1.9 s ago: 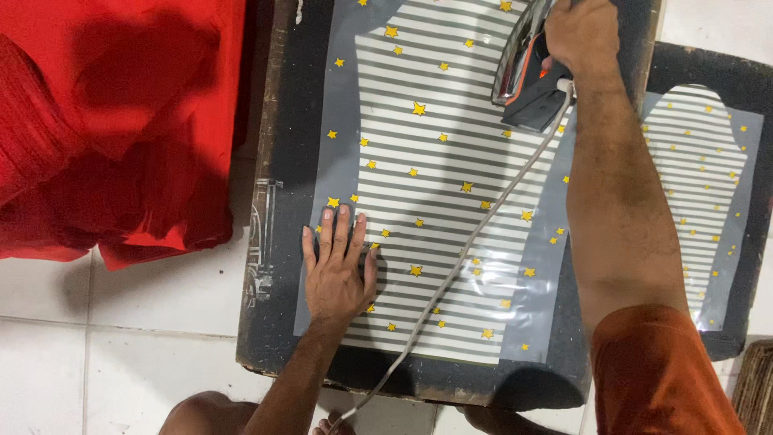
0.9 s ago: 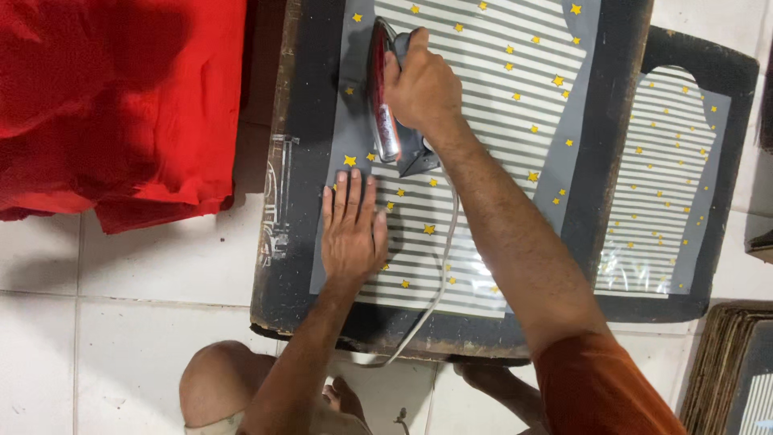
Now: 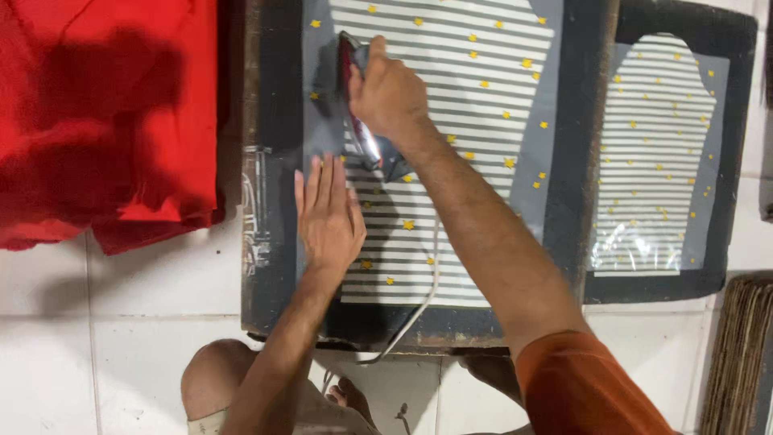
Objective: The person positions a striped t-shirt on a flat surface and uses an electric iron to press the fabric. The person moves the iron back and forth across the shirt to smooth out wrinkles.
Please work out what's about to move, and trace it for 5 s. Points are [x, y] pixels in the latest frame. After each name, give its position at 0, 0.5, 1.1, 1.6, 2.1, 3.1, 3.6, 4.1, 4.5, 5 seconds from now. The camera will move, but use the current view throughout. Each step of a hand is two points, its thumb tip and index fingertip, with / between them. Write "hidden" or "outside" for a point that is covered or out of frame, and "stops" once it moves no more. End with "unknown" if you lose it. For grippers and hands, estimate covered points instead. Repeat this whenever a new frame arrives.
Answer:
electric iron: [367, 111] [439, 111] [511, 109] [404, 116] [503, 136] [364, 178] [361, 179] [468, 171] [504, 172] [367, 209]
left hand: [350, 191]/[339, 160] [367, 191]/[347, 155] [367, 190]/[347, 154] [368, 193]/[347, 156] [368, 194]/[348, 158] [329, 261]/[315, 228] [330, 259]/[316, 226] [332, 259]/[317, 227] [332, 259]/[317, 226] [319, 263]/[304, 230]
right hand: [351, 68]/[380, 40] [429, 68]/[451, 56] [518, 70]/[544, 55] [392, 81]/[414, 58] [505, 104]/[538, 82] [347, 149]/[372, 123] [347, 152]/[376, 125] [471, 142]/[506, 120] [513, 141]/[553, 126] [358, 185]/[379, 170]

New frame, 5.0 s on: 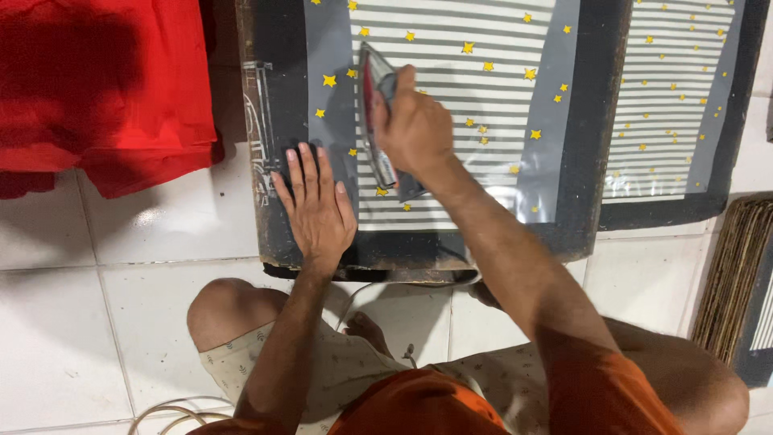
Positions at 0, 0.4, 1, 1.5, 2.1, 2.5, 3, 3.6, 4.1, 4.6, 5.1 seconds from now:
electric iron: [386, 123] [451, 129] [500, 128] [384, 144] [378, 158] [467, 166] [391, 166] [506, 153] [495, 137] [471, 189] [447, 199]
left hand: [339, 184]/[320, 150] [343, 181]/[324, 149] [344, 180]/[323, 148] [324, 187]/[304, 156] [330, 183]/[309, 153] [332, 182]/[311, 151] [332, 181]/[313, 151] [345, 184]/[312, 160] [386, 217]/[350, 201] [391, 217]/[351, 200] [382, 219]/[351, 204]
right hand: [378, 94]/[398, 79] [449, 104]/[473, 79] [503, 101]/[522, 98] [374, 132]/[390, 121] [375, 148]/[387, 129] [475, 144]/[490, 136] [382, 160]/[400, 134] [500, 131]/[513, 109] [489, 114]/[501, 104] [465, 189]/[462, 159] [444, 201]/[440, 179]

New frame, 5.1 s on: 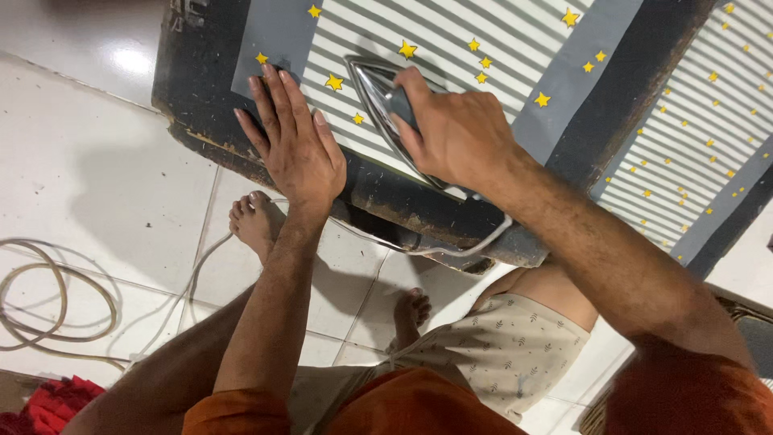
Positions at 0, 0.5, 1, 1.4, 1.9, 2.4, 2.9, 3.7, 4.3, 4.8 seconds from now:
electric iron: [401, 118] [362, 114] [350, 100] [401, 117] [446, 109] [377, 23] [384, 30] [501, 50] outside outside
left hand: [318, 113]/[285, 75] [308, 115]/[268, 83] [306, 122]/[275, 81] [310, 124]/[276, 82] [313, 128]/[273, 79] [308, 129]/[272, 80] [342, 112]/[310, 72] [373, 106]/[326, 45] [374, 104]/[335, 46] [377, 103]/[325, 45]
right hand: [396, 118]/[404, 90] [363, 112]/[372, 88] [341, 101]/[350, 65] [402, 122]/[406, 89] [451, 107]/[460, 73] [370, 9]/outside [374, 15]/outside [498, 38]/outside outside outside

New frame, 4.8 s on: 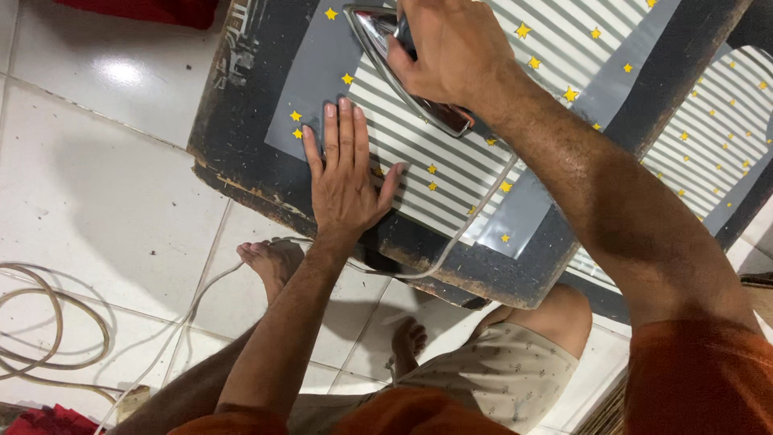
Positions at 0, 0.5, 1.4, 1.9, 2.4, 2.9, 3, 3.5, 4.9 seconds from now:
electric iron: [405, 63] [442, 74] [524, 98] [547, 103] [526, 8] outside outside outside [563, 52]
left hand: [401, 162]/[359, 110] [404, 165]/[346, 114] [327, 268]/[300, 247] [387, 297]/[382, 300] [390, 108]/[364, 59] [368, 80]/[342, 37] [363, 77]/[349, 41] [372, 46]/outside [371, 9]/outside
right hand: [386, 41]/[407, 12] [434, 46]/[459, 29] [515, 65]/[542, 43] [545, 72]/[585, 65] outside outside outside outside [526, 6]/outside

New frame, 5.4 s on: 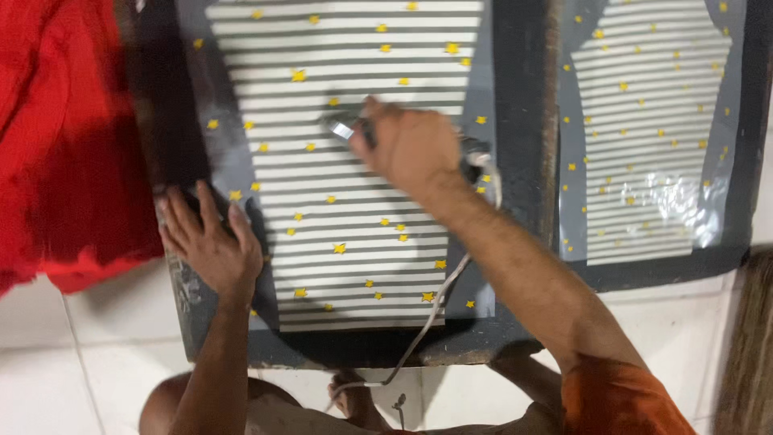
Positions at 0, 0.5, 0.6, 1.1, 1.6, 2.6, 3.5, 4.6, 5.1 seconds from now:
electric iron: [405, 143] [371, 86] [369, 80] [372, 82] [393, 84] [407, 53] [347, 68] [269, 18] outside
right hand: [357, 127]/[378, 101] [334, 76]/[361, 61] [333, 76]/[361, 60] [336, 73]/[364, 60] [318, 73]/[347, 70] [358, 21]/[381, 25] [308, 8]/[338, 32] outside outside

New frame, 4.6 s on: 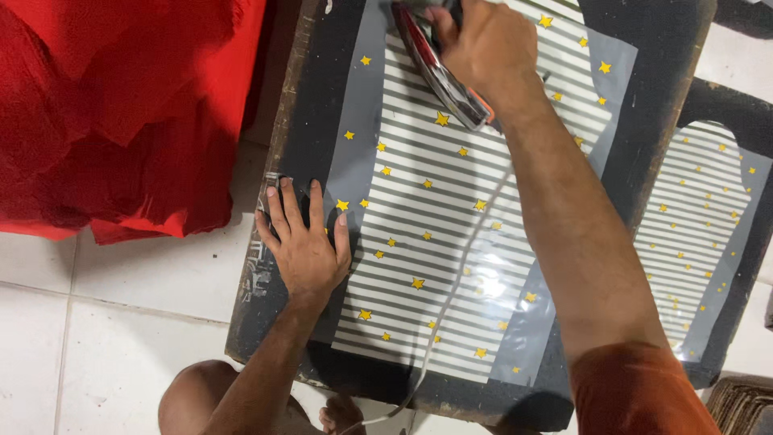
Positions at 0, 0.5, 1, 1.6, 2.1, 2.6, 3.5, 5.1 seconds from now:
electric iron: [447, 66] [464, 52] [485, 63] [566, 108] [567, 114] [559, 75] [558, 70] [497, 56]
left hand: [340, 216]/[315, 182] [350, 218]/[322, 183] [349, 215]/[328, 183] [346, 216]/[329, 183] [434, 212]/[412, 164] [443, 215]/[425, 165] stops
right hand: [435, 9]/[464, 11] [430, 1]/[458, 6] [435, 10]/[459, 5] [560, 62]/[583, 50] [565, 73]/[589, 76] [568, 12]/[605, 14] [568, 8]/[599, 21] [503, 2]/outside

